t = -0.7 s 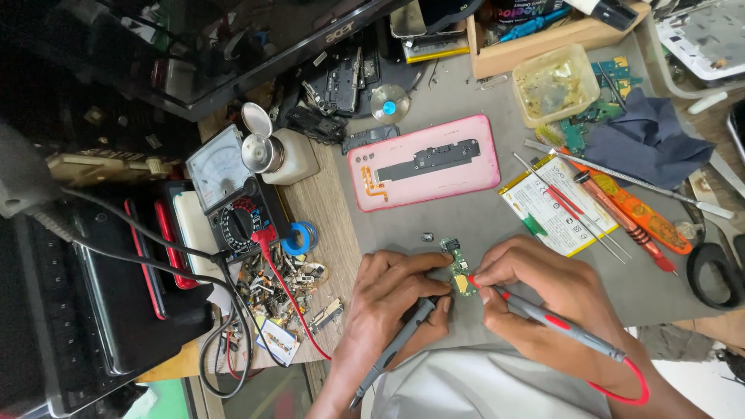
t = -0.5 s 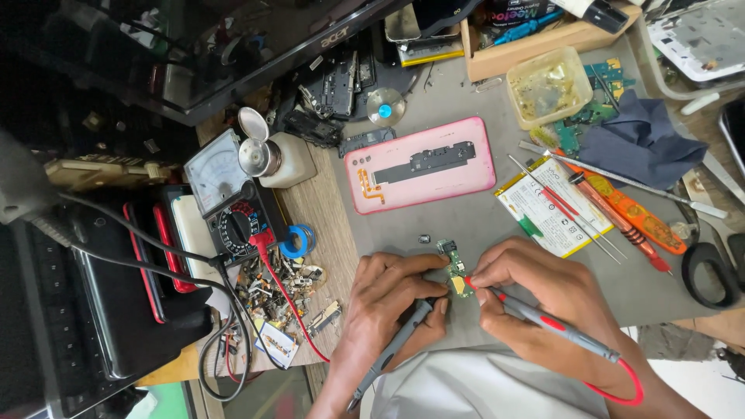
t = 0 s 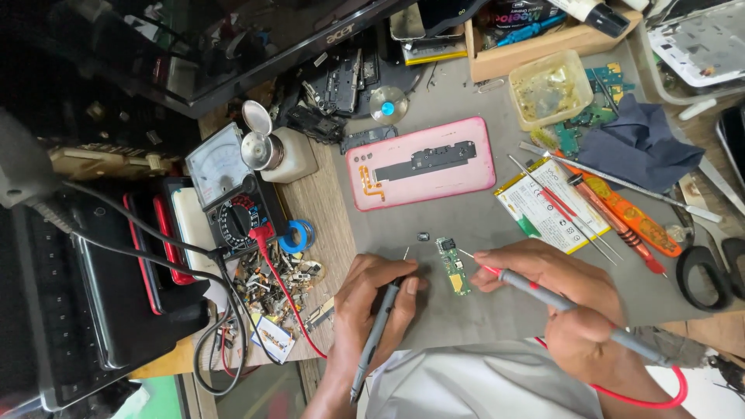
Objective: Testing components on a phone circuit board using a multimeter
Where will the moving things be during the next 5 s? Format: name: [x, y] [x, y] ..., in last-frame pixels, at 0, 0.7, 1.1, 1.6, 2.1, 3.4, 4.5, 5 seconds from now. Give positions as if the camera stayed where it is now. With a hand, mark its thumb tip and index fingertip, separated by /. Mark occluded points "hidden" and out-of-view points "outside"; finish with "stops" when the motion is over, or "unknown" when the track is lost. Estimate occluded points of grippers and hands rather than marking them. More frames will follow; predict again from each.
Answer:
small green circuit board: [453, 267] [473, 299] [438, 233] hidden outside outside outside outside
red and grey multimeter probe: [570, 308] [517, 333] hidden hidden hidden hidden hidden hidden
grey multimeter probe with black lead: [375, 335] [310, 401] hidden outside [15, 43] [174, 92] [25, 110] [55, 107]
left hand: [412, 282]/[411, 268] [427, 312]/[401, 281] unknown
right hand: [603, 327]/[479, 260] [457, 314]/[453, 301] unknown

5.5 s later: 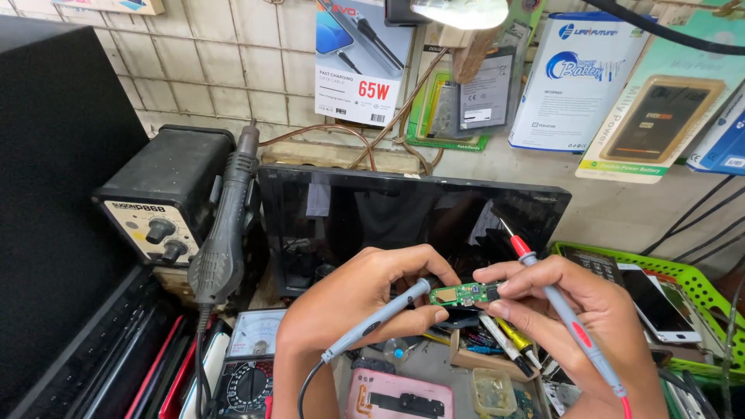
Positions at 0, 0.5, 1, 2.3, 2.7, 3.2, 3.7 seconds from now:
small green circuit board: [467, 294] [466, 296] [463, 293] [470, 300] [468, 304] [475, 303] [480, 307]
left hand: [445, 313]/[455, 294] [446, 314]/[455, 297] [439, 304]/[451, 294] [453, 306]/[466, 291] [454, 304]/[468, 283] [462, 302]/[476, 283] [459, 319]/[482, 288]
right hand: [496, 310]/[504, 301] [498, 310]/[505, 301] [494, 313]/[505, 303] [490, 321]/[500, 306] [496, 311]/[488, 301] [495, 309]/[490, 301] [506, 312]/[499, 305]

